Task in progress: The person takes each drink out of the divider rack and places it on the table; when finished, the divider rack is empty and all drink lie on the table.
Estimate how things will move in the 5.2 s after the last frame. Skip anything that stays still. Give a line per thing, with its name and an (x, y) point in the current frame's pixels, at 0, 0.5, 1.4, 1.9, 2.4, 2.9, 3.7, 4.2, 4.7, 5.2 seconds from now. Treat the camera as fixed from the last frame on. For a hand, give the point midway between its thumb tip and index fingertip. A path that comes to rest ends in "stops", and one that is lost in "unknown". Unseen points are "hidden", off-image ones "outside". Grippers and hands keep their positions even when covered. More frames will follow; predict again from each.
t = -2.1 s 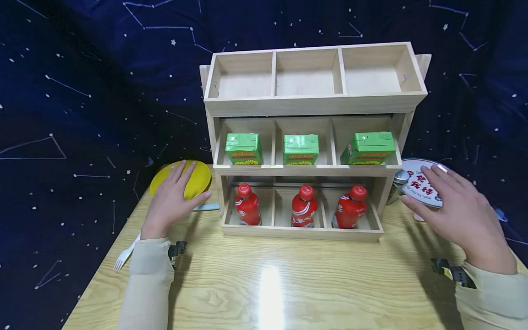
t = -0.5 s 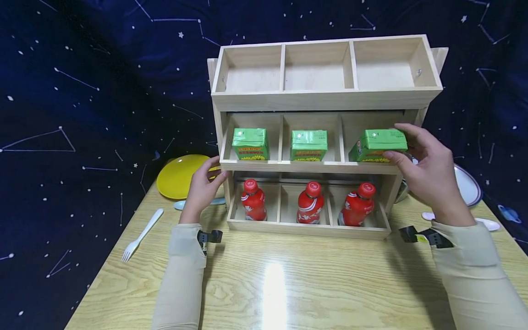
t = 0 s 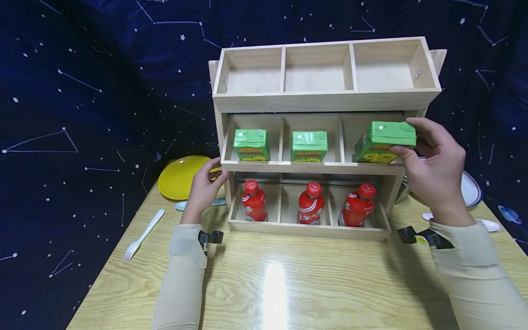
green drink carton: (384, 143) (414, 144) (441, 201) (420, 206) (412, 207) (413, 208) (426, 204) stops
right hand: (403, 133) (440, 131) (464, 188) (441, 198) (434, 199) (431, 201) (426, 186) (365, 166) (321, 144) (320, 141)

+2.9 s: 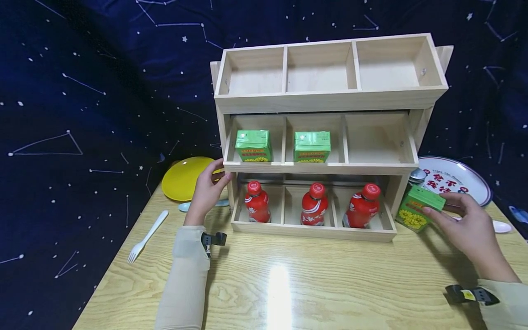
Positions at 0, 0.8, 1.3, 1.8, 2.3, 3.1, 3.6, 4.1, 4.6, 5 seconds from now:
green drink carton: (312, 147) (312, 147) (312, 147) (312, 147) (312, 147) (360, 158) (425, 200) (468, 231) (479, 229) (468, 227)
right hand: (438, 202) (432, 187) (369, 166) (324, 144) (323, 141) (377, 147) (445, 187) (493, 217) (504, 214) (490, 216)

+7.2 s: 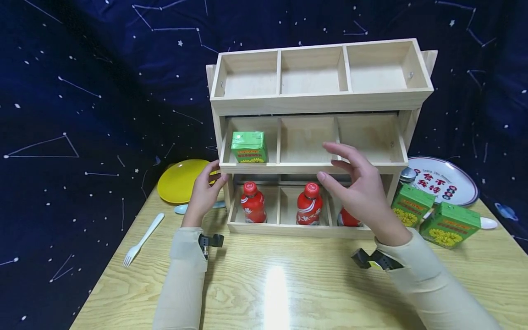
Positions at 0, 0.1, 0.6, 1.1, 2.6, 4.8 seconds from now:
green drink carton: (249, 147) (249, 147) (249, 147) (249, 146) (367, 194) (499, 235)
right hand: (326, 162) (315, 159) (266, 142) (257, 141) (381, 179) (523, 218)

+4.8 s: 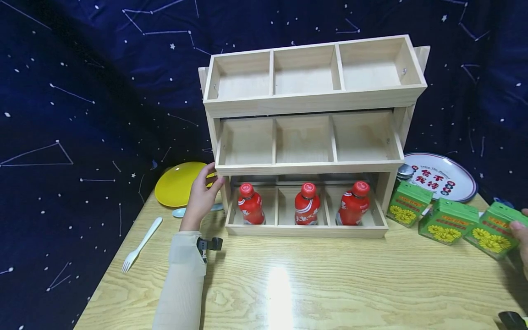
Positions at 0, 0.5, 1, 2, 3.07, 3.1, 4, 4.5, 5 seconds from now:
red drink bottle: (353, 204) (353, 204) (353, 204) (353, 204) (357, 201) (359, 201) (425, 226) (414, 225) (410, 223)

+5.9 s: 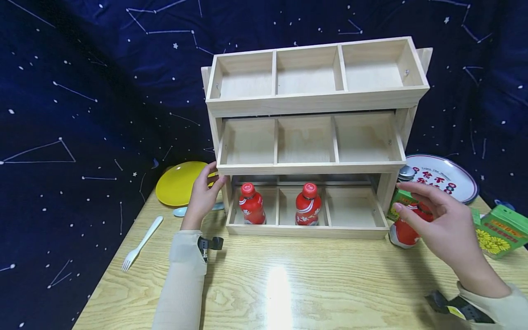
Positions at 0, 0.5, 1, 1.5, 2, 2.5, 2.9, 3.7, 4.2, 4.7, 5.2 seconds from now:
red drink bottle: (309, 205) (309, 205) (309, 205) (307, 206) (322, 207) (364, 236) (414, 255) (455, 247) stops
right hand: (402, 197) (343, 194) (311, 192) (308, 191) (330, 189) (375, 215) (431, 230) (476, 221) (474, 217) (445, 216) (365, 212)

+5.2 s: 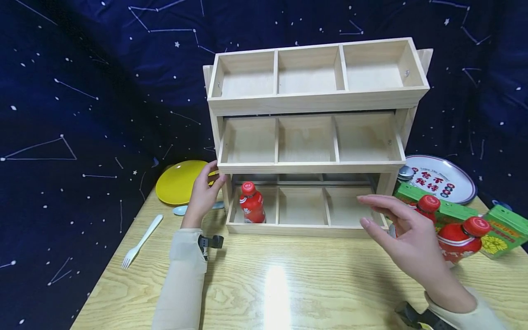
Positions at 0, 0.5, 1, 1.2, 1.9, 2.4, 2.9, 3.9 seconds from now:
red drink bottle: (252, 204) (252, 204) (252, 204) (252, 204) (253, 203) (274, 206) (326, 221) (369, 238)
right hand: (365, 211) (294, 202) (260, 198) (253, 193) (250, 188) (272, 188) (328, 201) (377, 218)

